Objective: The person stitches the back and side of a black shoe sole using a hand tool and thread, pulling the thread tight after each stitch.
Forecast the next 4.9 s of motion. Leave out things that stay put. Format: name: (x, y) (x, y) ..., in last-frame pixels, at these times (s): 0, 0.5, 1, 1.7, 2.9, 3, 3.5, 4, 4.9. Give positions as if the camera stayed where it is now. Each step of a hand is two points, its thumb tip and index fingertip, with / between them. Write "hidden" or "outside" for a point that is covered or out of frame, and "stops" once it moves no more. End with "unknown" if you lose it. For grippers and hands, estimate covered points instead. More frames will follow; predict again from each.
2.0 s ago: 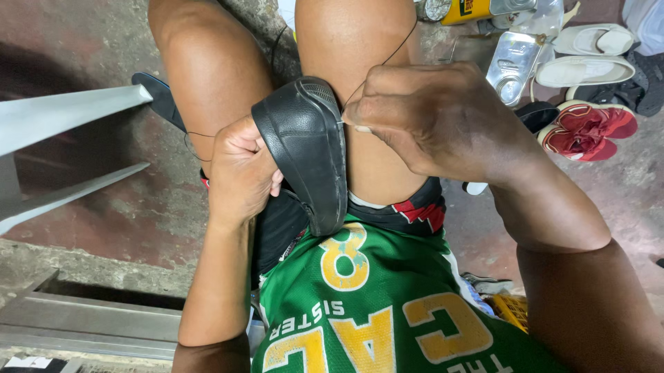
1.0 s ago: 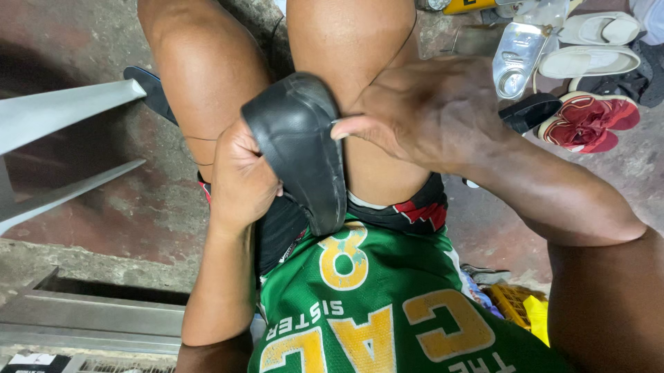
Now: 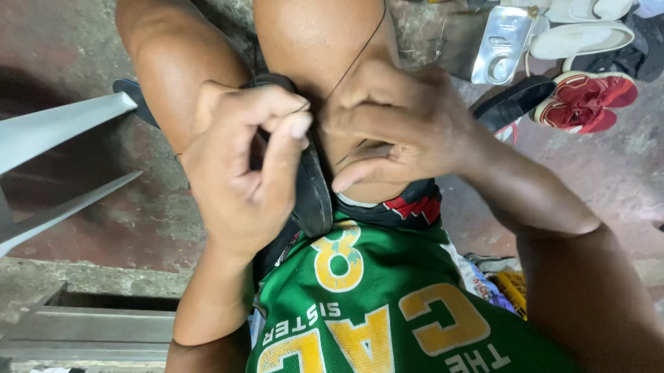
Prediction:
black leather shoe: (309, 176) (309, 176) (309, 176) (309, 176) (255, 166) (250, 166) (271, 174) (245, 171) (262, 169)
stitching awl: (368, 118) (343, 136) hidden hidden (326, 120) (321, 119) (351, 122) (312, 121) (290, 112)
black thread: (337, 88) (323, 147) (333, 116) (312, 101) (318, 112) (313, 113) (206, 155) (226, 171) (335, 54)
left hand: (307, 114)/(296, 101) (332, 151)/(302, 69) (336, 157)/(265, 77) (332, 153)/(245, 66) (238, 157)/(230, 189) (214, 163)/(210, 204) (259, 178)/(239, 166) (167, 183)/(171, 216) (243, 158)/(233, 185)
right hand: (340, 173)/(372, 129) (344, 131)/(350, 127) (472, 12)/outside unknown

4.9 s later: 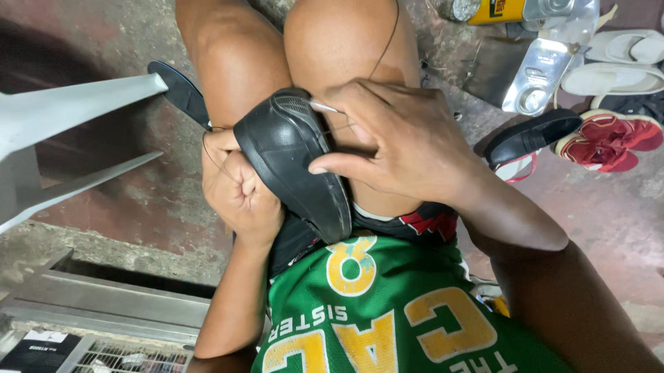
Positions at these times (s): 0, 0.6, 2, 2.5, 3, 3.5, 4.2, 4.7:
black leather shoe: (297, 161) (298, 155) (307, 130) (295, 134) (295, 136) (301, 142) (311, 148) (315, 146)
stitching awl: (330, 108) (384, 132) hidden (334, 145) (336, 148) (337, 159) (369, 149) (396, 134)
black thread: (379, 57) (374, 35) (381, 114) hidden hidden hidden (238, 160) (227, 161)
left hand: (273, 148)/(259, 174) (286, 156)/(278, 131) (299, 139)/(297, 105) (306, 147)/(298, 115) (321, 162)/(307, 128) (329, 171)/(318, 145) (125, 185)/(150, 195) (199, 186)/(182, 164)
right hand: (315, 166)/(324, 99) (358, 107)/(369, 124) (467, 130)/(442, 124) (366, 158)/(345, 138) (371, 158)/(352, 144) (359, 161)/(353, 158) (372, 153)/(371, 142) (385, 144)/(383, 138)

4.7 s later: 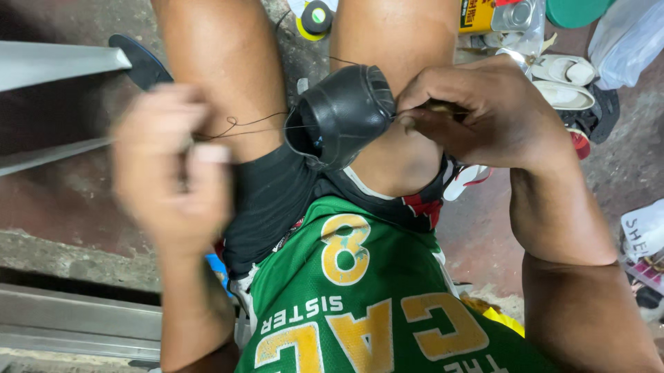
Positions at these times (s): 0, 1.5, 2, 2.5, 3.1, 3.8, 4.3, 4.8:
black leather shoe: (340, 116) (326, 114) (323, 117) (315, 112) (327, 90) (327, 90) (289, 123) (294, 119)
stitching awl: (425, 109) (387, 118) (383, 121) (412, 94) (435, 117) (380, 120) (330, 106) (411, 104)
black thread: (244, 124) (208, 121) (213, 121) (375, 103) (396, 109) (266, 131) (241, 153) (225, 112)
left hand: (205, 152)/(190, 123) (314, 128)/(317, 131) (315, 132)/(315, 139) (302, 125)/(311, 128) (401, 137)/(394, 118) (214, 107)/(199, 87) (143, 130)/(138, 110) (192, 128)/(164, 72)
right hand: (411, 120)/(412, 112) (398, 126)/(403, 117) (394, 139)/(413, 120) (390, 123)/(462, 102) (410, 130)/(469, 123) (365, 87)/(354, 51) (323, 126)/(315, 103) (368, 122)/(375, 123)

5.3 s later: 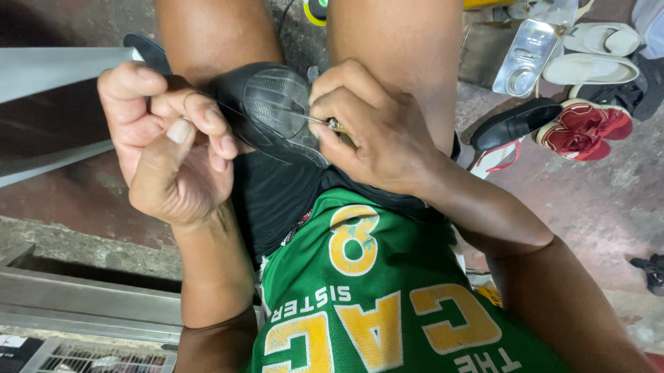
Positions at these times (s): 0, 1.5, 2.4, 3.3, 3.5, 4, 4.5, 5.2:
black leather shoe: (274, 112) (305, 121) (305, 121) (302, 121) (328, 118) (379, 121) (351, 137) (325, 127)
stitching awl: (330, 123) (370, 103) hidden (377, 123) (391, 110) (456, 110) (413, 104) (386, 111)
black thread: (233, 109) (308, 129) (339, 114) (394, 46) (228, 104) (269, 127) (298, 144) (414, 43)
left hand: (178, 123)/(147, 75) (329, 138)/(298, 78) (348, 158)/(278, 53) (262, 129)/(264, 115) (292, 130)/(277, 145) (313, 159)/(321, 139) (260, 140)/(260, 172) (329, 131)/(339, 118)
right hand: (316, 128)/(326, 120) (327, 141)/(339, 120) (476, 54)/(478, 38) (337, 171)/(344, 76) (335, 151)/(341, 70) (403, 149)/(417, 72) (365, 134)/(359, 76) (340, 160)/(333, 72)

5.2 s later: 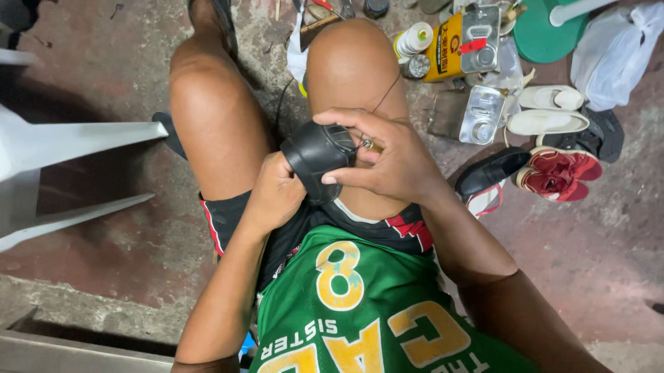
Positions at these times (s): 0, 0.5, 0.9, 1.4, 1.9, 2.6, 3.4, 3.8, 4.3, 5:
black leather shoe: (316, 157) (306, 154) (305, 151) (302, 147) (297, 151) (288, 140) (297, 145) (288, 149) (308, 145) (315, 143)
stitching awl: (365, 142) (395, 160) (407, 137) (400, 125) (392, 110) (331, 146) (333, 151) (326, 157) (375, 147) (385, 143)
black thread: (386, 93) (390, 94) (361, 147) (361, 84) (340, 122) (351, 86) (351, 86) (351, 86) (351, 86) (283, 169)
left hand: (321, 164)/(329, 153) (310, 157)/(313, 140) (287, 156)/(305, 133) (311, 171)/(327, 156) (285, 180)/(301, 155) (305, 156)/(306, 134) (322, 170)/(320, 155) (309, 179)/(312, 163) (184, 158)/(192, 163) (245, 162)/(266, 169)
right hand: (330, 183)/(321, 114) (360, 195)/(353, 115) (372, 140)/(383, 149) (295, 165)/(306, 159) (399, 91)/(380, 107) (354, 158)/(331, 138) (376, 175)/(339, 148) (352, 165)/(351, 159) (373, 156)/(377, 145) (372, 152)/(381, 144)

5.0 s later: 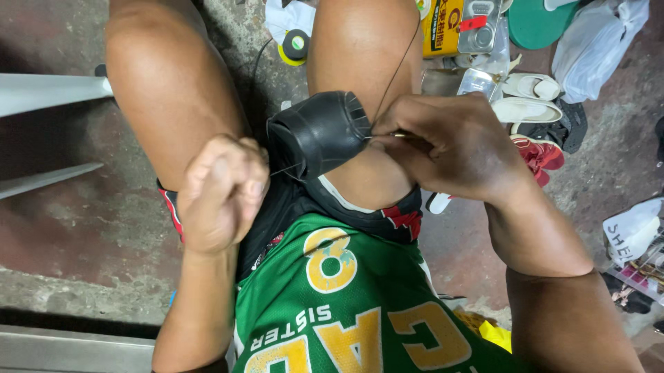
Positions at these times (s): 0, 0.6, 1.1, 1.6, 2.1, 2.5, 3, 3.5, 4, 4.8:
black leather shoe: (317, 135) (298, 140) (302, 140) (288, 140) (285, 126) (285, 126) (285, 126) (295, 138) (285, 142) (348, 131)
stitching awl: (394, 135) (343, 148) (347, 146) (402, 117) (380, 145) (365, 155) (317, 147) (409, 118) (366, 150) (435, 128)
black thread: (285, 169) (368, 74) (368, 74) (351, 128) (344, 151) (333, 157) (349, 184) (348, 114) (359, 102) hidden
left hand: (235, 155)/(258, 163) (296, 159)/(300, 160) (296, 162)/(292, 165) (273, 156)/(280, 149) (339, 161)/(326, 154) (268, 163)/(263, 133) (356, 186)/(304, 97) (356, 194)/(288, 99) (256, 163)/(265, 146) (272, 150)/(281, 152)
right hand: (379, 144)/(390, 135) (353, 159)/(361, 149) (354, 156)/(376, 142) (371, 132)/(420, 120) (354, 166)/(391, 141) (338, 175)/(336, 146) (339, 143)/(345, 133) (451, 116)/(429, 79) (331, 176)/(325, 109) (379, 155)/(390, 94)

